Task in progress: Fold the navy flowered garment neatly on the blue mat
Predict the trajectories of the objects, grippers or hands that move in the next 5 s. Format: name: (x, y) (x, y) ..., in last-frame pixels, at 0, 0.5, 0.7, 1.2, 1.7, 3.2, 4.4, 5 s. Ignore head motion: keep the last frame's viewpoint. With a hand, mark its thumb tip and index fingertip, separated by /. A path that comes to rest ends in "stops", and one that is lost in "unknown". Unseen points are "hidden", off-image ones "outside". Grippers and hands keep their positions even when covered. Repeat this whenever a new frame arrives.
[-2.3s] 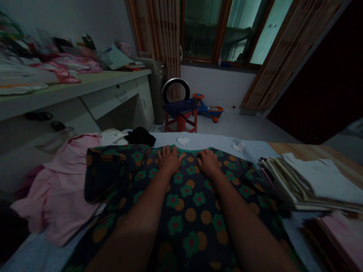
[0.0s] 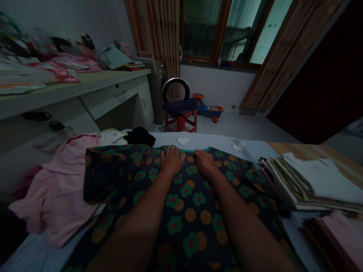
left hand: (183, 156)/(179, 148) (183, 155)/(176, 147) (183, 155)/(174, 147) (176, 152)/(164, 147) (182, 155)/(178, 149) (187, 157)/(180, 148) (187, 157)/(179, 149) unknown
right hand: (197, 158)/(192, 153) (195, 159)/(191, 158) (195, 159)/(192, 158) (195, 159)/(191, 158) (195, 160)/(191, 157) (206, 155)/(207, 153) (211, 155)/(210, 152) (209, 155)/(211, 150)

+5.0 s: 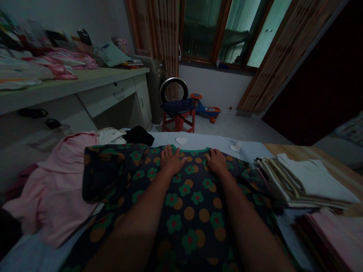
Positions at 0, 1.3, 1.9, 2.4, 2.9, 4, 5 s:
right hand: (207, 155)/(209, 150) (211, 170)/(215, 161) (221, 159)/(221, 153) (214, 172)/(215, 163) (224, 166)/(222, 160) (235, 171)/(230, 162) (232, 172)/(224, 163)

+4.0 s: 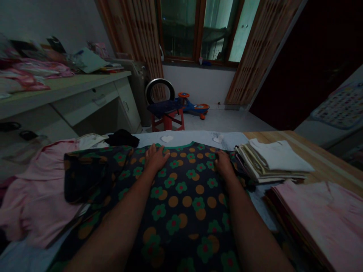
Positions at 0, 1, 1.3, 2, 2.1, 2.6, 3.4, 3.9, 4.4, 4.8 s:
left hand: (169, 153)/(163, 147) (187, 167)/(190, 161) (216, 184)/(217, 171) (213, 184)/(215, 172) (211, 181)/(214, 171) (207, 176)/(203, 164) (201, 175)/(209, 171) (197, 165)/(199, 167) (202, 163)/(204, 162) (204, 165)/(205, 154)
right hand: (218, 160)/(214, 153) (214, 161)/(208, 154) (227, 159)/(224, 152) (231, 166)/(228, 163) (231, 166)/(229, 161) (224, 164)/(221, 165) (221, 168)/(219, 166) (220, 169)/(219, 168) (216, 167)/(214, 162) (210, 179)/(211, 160)

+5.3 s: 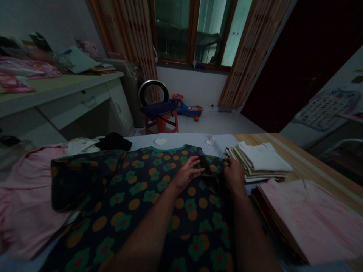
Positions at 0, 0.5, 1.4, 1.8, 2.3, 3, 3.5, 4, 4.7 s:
left hand: (200, 171)/(199, 157) (203, 181)/(206, 163) (195, 175)/(203, 167) (194, 176)/(199, 167) (194, 174)/(196, 165) (192, 174)/(194, 165) (192, 173)/(192, 164) (192, 173)/(192, 164) (187, 171)/(181, 161)
right hand: (225, 165)/(223, 160) (210, 175)/(209, 159) (221, 160)/(221, 151) (201, 171)/(197, 159) (212, 170)/(210, 160) (204, 171)/(206, 163) (206, 169)/(204, 167) (198, 163)/(204, 156) (198, 157)/(199, 151)

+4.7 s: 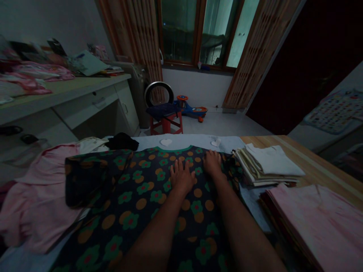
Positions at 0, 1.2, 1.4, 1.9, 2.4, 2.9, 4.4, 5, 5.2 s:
left hand: (192, 172)/(187, 162) (187, 168)/(180, 159) (189, 169)/(180, 159) (162, 158)/(159, 150) (163, 156)/(156, 149) (162, 156)/(160, 153) (161, 156)/(157, 150) (165, 157)/(165, 152) (168, 160)/(167, 156)
right hand: (204, 158)/(204, 152) (189, 161)/(191, 153) (189, 161)/(192, 153) (189, 160)/(192, 153) (193, 159)/(195, 153) (182, 165)/(179, 159) (190, 154)/(194, 148) (192, 154)/(191, 152) (192, 155)/(192, 151)

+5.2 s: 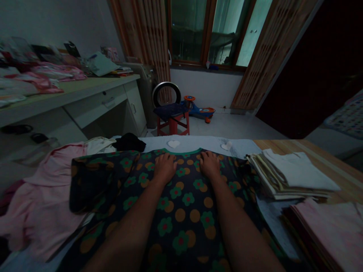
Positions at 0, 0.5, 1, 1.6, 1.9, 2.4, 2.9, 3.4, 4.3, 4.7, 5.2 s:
right hand: (201, 159)/(201, 154) (206, 161)/(205, 153) (210, 160)/(207, 157) (214, 171)/(212, 163) (218, 172)/(216, 164) (216, 179)/(214, 166) (216, 179)/(215, 165) (223, 173)/(226, 173) (226, 170)/(222, 169) (220, 169)/(222, 161) (208, 166)/(210, 158)

